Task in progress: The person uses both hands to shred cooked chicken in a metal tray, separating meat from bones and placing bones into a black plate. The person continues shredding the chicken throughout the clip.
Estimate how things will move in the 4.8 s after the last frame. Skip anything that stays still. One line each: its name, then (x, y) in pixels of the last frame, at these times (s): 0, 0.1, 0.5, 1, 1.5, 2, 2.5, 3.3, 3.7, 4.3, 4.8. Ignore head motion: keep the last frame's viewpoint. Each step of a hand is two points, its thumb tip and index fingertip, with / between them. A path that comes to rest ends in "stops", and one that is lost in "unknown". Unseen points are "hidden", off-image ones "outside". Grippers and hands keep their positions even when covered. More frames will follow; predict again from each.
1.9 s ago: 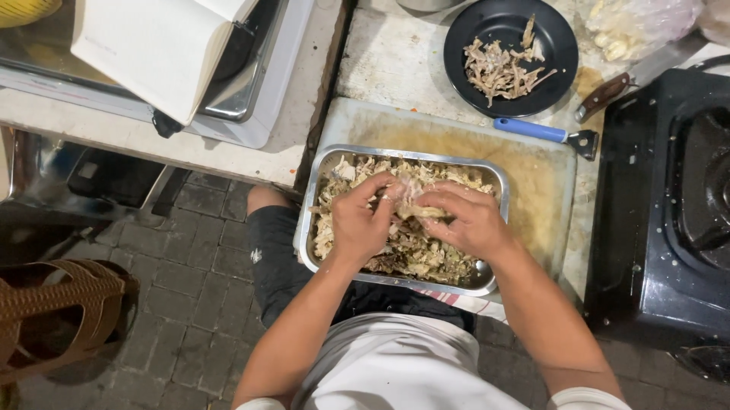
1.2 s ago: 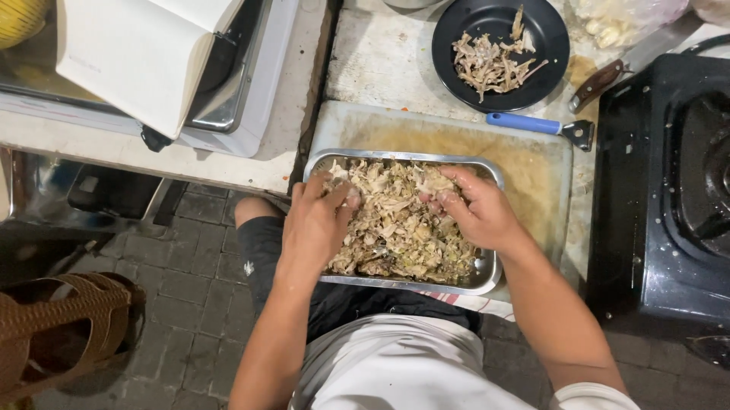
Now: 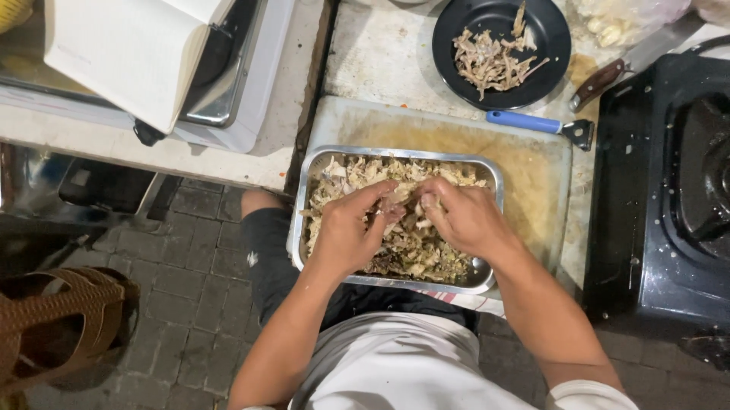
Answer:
cooked chicken meat: (408, 198) (404, 200) (420, 197) (420, 202) (428, 198) (415, 209) (423, 196) (433, 194) (412, 191) (425, 201) (423, 202)
left hand: (385, 205)/(395, 181) (392, 207)/(399, 190) (416, 197)/(419, 188) (395, 202)/(405, 196) (404, 224)/(407, 208) (412, 209)/(413, 200) (382, 210)/(383, 191) (422, 203)/(419, 190) (388, 192)/(386, 187) (410, 204)/(410, 195) (408, 208)/(407, 196)
right hand: (429, 201)/(424, 193) (427, 204)/(428, 181) (424, 199)/(421, 190) (432, 205)/(435, 198) (438, 210)/(427, 193) (426, 223)/(420, 203) (444, 204)/(433, 181) (431, 192)/(435, 182) (434, 187)/(433, 189) (414, 204)/(415, 195) (418, 202)/(421, 195)

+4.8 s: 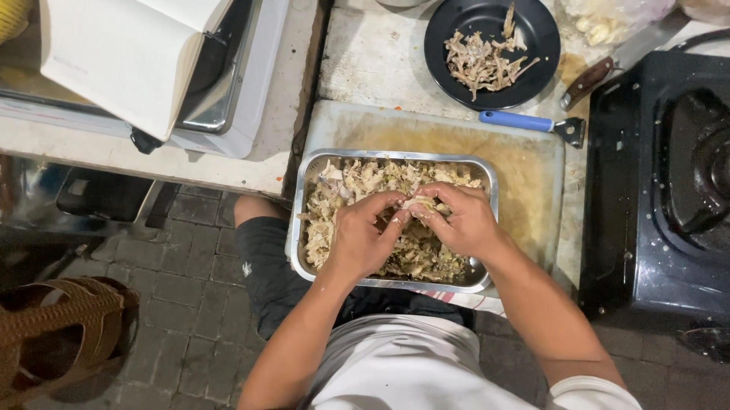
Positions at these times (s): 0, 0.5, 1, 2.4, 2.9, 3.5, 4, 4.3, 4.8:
left hand: (406, 211)/(404, 199) (404, 215)/(410, 208) (398, 209)/(405, 215) (405, 206)/(410, 198) (401, 212)/(410, 206) (414, 216)/(422, 192) (414, 206)/(417, 194) (415, 208)/(422, 206) (390, 213)/(400, 205)
right hand: (415, 205)/(418, 198) (411, 210)/(415, 204) (416, 214)/(418, 206) (427, 201)/(422, 197) (418, 213)/(408, 209) (434, 203)/(417, 186) (419, 202)/(412, 190) (421, 203)/(419, 195) (439, 200)/(431, 190)

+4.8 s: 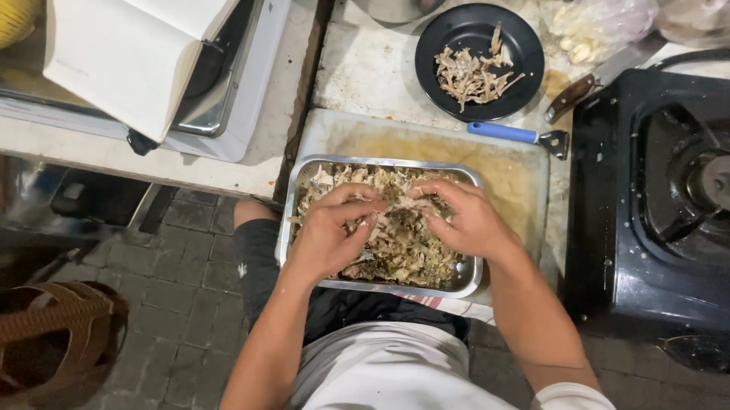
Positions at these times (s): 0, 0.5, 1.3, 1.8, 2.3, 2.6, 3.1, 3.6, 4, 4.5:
cooked chicken meat: (405, 204) (406, 210) (372, 214) (372, 214) (389, 216) (396, 218) (396, 215) (388, 216) (396, 223) (386, 222)
left hand: (375, 217)/(385, 210) (405, 222)/(405, 196) (309, 212)/(310, 180) (325, 210)/(331, 188) (380, 217)/(382, 206) (387, 217)/(393, 205) (380, 217)/(386, 203) (371, 217)/(381, 201) (382, 222)/(391, 209) (371, 218)/(384, 210)
right hand: (423, 207)/(416, 197) (417, 204)/(421, 189) (413, 214)/(408, 198) (402, 223)/(405, 202) (387, 230)/(393, 201) (398, 222)/(398, 205) (397, 223)/(406, 215) (390, 229)/(396, 205) (392, 226)/(394, 213) (390, 236)/(390, 228)

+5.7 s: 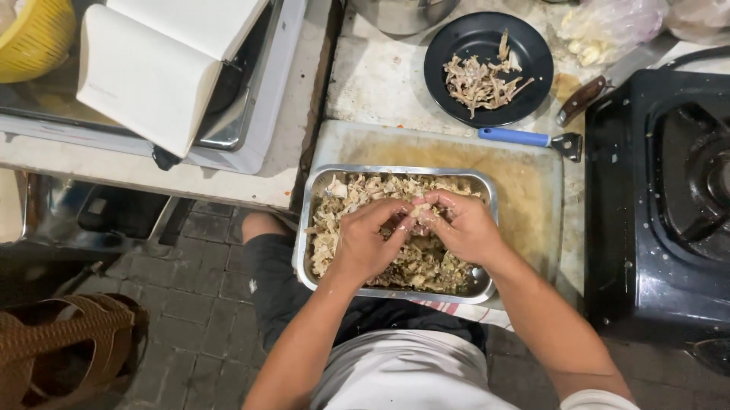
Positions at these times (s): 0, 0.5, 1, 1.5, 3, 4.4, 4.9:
cooked chicken meat: (420, 214) (418, 216) (422, 215) (421, 218) (421, 220) (422, 216) (424, 229)
left hand: (412, 217)/(412, 207) (404, 217)/(407, 200) (404, 212)/(408, 208) (392, 217)/(392, 207) (408, 218)/(407, 215) (404, 231)/(410, 237) (413, 231)/(407, 242)
right hand: (420, 211)/(419, 203) (413, 218)/(416, 204) (413, 218)/(423, 204) (418, 218)/(417, 210) (412, 223)/(420, 213) (420, 217)/(420, 213) (421, 235)/(416, 226)

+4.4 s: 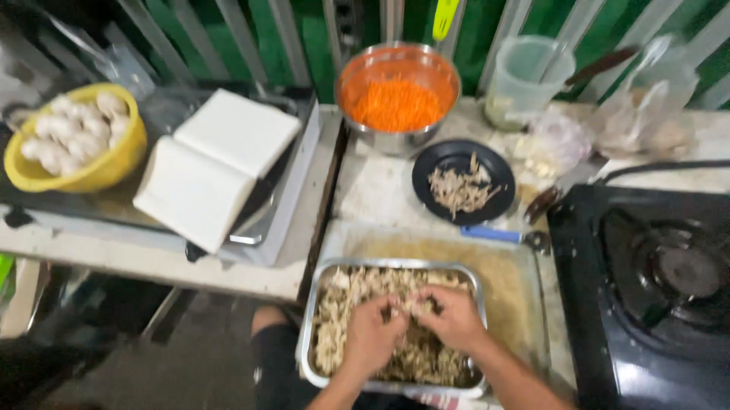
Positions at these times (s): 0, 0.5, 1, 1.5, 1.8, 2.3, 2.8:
small chicken bone: hidden (399, 321) (396, 319) (325, 313) (358, 268) (448, 180) hidden
left hand: (400, 319)/(405, 323) (408, 318)/(403, 328) (383, 333)/(390, 331) (325, 321)/(328, 307) (367, 270)/(362, 267) (439, 181)/(441, 182) (330, 306)/(338, 288)
right hand: (414, 305)/(414, 301) (415, 322)/(410, 313) (414, 309)/(423, 299) (418, 308)/(416, 303) (404, 319)/(410, 313) (417, 318)/(413, 318) (408, 314)/(406, 310)

